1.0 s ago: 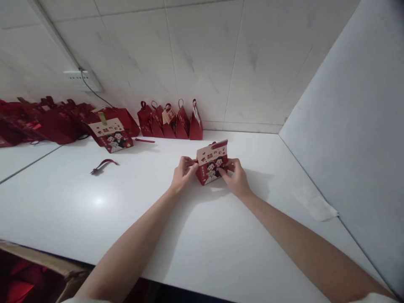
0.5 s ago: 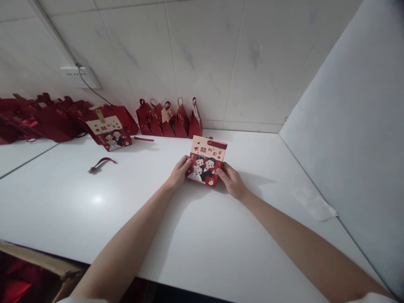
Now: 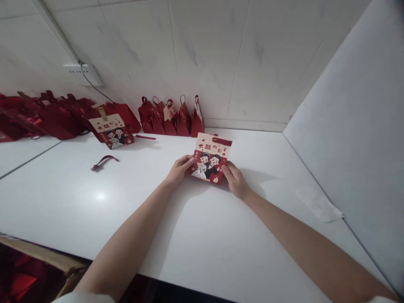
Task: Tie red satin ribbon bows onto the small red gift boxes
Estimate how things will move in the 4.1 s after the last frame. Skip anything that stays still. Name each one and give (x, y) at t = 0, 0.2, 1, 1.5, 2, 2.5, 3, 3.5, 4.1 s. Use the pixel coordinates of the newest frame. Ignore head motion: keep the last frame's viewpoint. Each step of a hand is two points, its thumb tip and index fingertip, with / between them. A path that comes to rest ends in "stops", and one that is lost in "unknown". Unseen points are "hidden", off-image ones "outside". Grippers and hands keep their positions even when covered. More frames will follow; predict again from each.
red gift box with cartoon wedding couple: (210, 158) (213, 157) (207, 157) (204, 152) (208, 155) (209, 155) (208, 156) (217, 160) (212, 162)
left hand: (196, 159)/(196, 162) (199, 164)/(200, 160) (196, 165)/(211, 162) (202, 165)/(195, 149) (206, 170)/(200, 149) (207, 173)/(202, 151) (199, 165)/(204, 154) (205, 166)/(203, 157) (196, 159)/(197, 157)
right hand: (223, 165)/(216, 163) (223, 165)/(219, 163) (215, 178)/(218, 157) (218, 172)/(219, 176) (216, 174)/(222, 182) (218, 175)/(223, 182) (212, 178)/(217, 184) (219, 169)/(223, 175) (225, 162)/(226, 169)

